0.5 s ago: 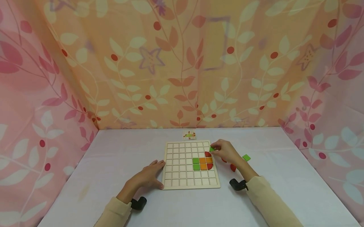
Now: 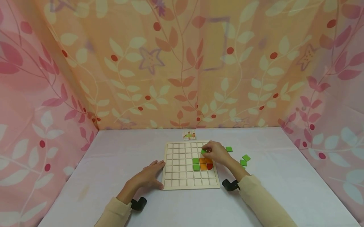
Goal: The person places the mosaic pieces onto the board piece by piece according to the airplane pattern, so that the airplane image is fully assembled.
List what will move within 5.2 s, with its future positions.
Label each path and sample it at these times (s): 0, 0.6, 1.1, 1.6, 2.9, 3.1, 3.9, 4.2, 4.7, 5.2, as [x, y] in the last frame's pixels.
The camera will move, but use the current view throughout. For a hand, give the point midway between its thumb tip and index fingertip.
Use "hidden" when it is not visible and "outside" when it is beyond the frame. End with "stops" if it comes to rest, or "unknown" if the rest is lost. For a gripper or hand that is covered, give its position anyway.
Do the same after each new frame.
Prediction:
green square tile: [204, 152] [195, 155] [191, 157] [189, 160] stops
right hand: [202, 153] [192, 156] [188, 159] [186, 162] [187, 160] [192, 156] [217, 145] [223, 146] [227, 150] [227, 150]

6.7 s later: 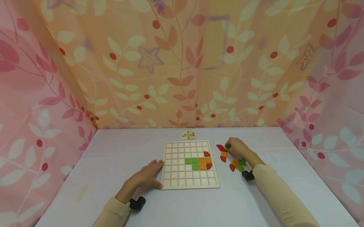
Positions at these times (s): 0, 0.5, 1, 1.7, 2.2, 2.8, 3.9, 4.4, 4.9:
green square tile: [228, 146] [228, 146] [229, 147] [218, 151] [204, 155] [191, 163] [188, 166] stops
right hand: [226, 150] [226, 150] [226, 149] [216, 152] [202, 158] [188, 165] [185, 170] [185, 170] [187, 166]

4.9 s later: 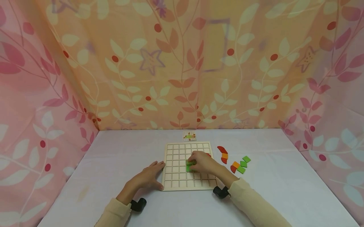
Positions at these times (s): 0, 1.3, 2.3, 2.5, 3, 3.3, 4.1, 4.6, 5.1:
green square tile: [246, 160] [246, 160] [246, 160] [246, 158] [248, 159] [248, 160] [246, 158] [239, 156] [232, 155]
right hand: [188, 167] [230, 153] [246, 158] [246, 159] [247, 162] [247, 162] [243, 160] [237, 158] [231, 156]

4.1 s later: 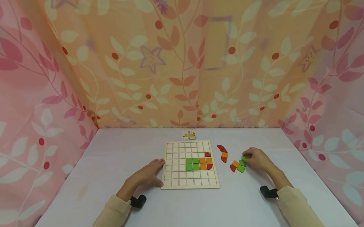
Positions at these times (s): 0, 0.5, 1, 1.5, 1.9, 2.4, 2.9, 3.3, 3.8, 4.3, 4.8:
green square tile: [246, 157] [239, 155] [232, 154] [225, 152] [218, 150] [209, 149] [198, 152] [189, 155] [183, 157] stops
right hand: [243, 159] [237, 157] [231, 155] [223, 153] [216, 151] [207, 150] [196, 153] [187, 156] [180, 160] [179, 162] [179, 163]

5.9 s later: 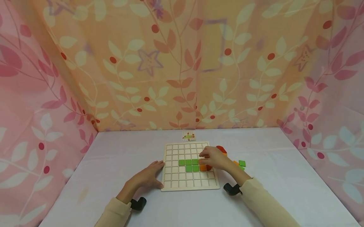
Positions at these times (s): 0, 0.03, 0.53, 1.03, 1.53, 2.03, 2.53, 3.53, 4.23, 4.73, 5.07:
green square tile: [242, 163] [242, 163] [242, 163] [241, 163] [241, 163] [241, 163] [241, 163] [242, 162] [241, 162] [233, 159] [225, 158]
right hand: [199, 160] [200, 160] [219, 158] [234, 160] [241, 165] [241, 165] [241, 165] [241, 165] [241, 164] [232, 161] [223, 160]

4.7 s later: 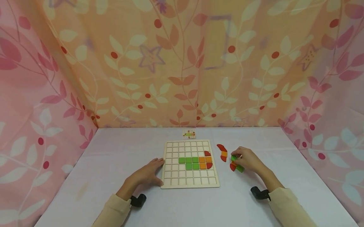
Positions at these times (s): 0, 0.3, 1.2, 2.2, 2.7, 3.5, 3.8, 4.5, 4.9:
green square tile: [234, 158] [226, 157] [199, 158] [182, 164] [182, 166] stops
right hand: [232, 160] [223, 159] [197, 159] [179, 169] [179, 169] [181, 167] [186, 165] [205, 162] [216, 160]

